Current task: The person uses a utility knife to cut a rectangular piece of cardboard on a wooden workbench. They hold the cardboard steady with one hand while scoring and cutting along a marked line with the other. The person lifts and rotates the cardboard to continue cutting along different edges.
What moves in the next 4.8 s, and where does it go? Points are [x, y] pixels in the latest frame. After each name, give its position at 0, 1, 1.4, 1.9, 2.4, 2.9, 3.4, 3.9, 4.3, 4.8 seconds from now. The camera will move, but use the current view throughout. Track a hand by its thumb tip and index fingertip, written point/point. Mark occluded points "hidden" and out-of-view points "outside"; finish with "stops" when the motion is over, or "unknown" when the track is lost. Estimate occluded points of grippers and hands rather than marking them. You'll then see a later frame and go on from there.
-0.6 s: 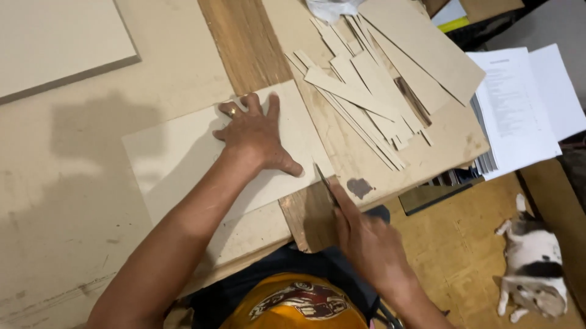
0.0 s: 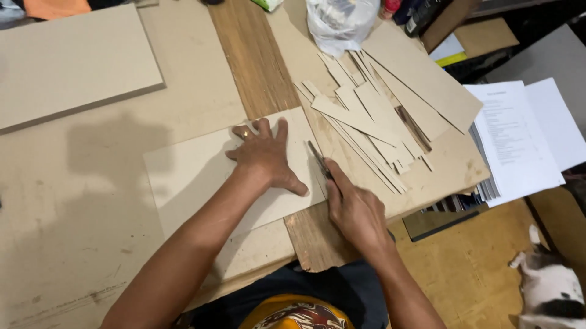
utility knife: [321, 164] [298, 127] [311, 158] [337, 224] [311, 136] [298, 128] [311, 159] [327, 215] [339, 235] [309, 140]
right hand: [332, 187]/[330, 163] [304, 143]/[302, 122] [317, 175]/[314, 156] [346, 253]/[345, 222] [320, 160]/[316, 135] [305, 145]/[301, 125] [319, 174]/[313, 155] [333, 244]/[334, 208] [350, 268]/[347, 231] [318, 163]/[315, 139]

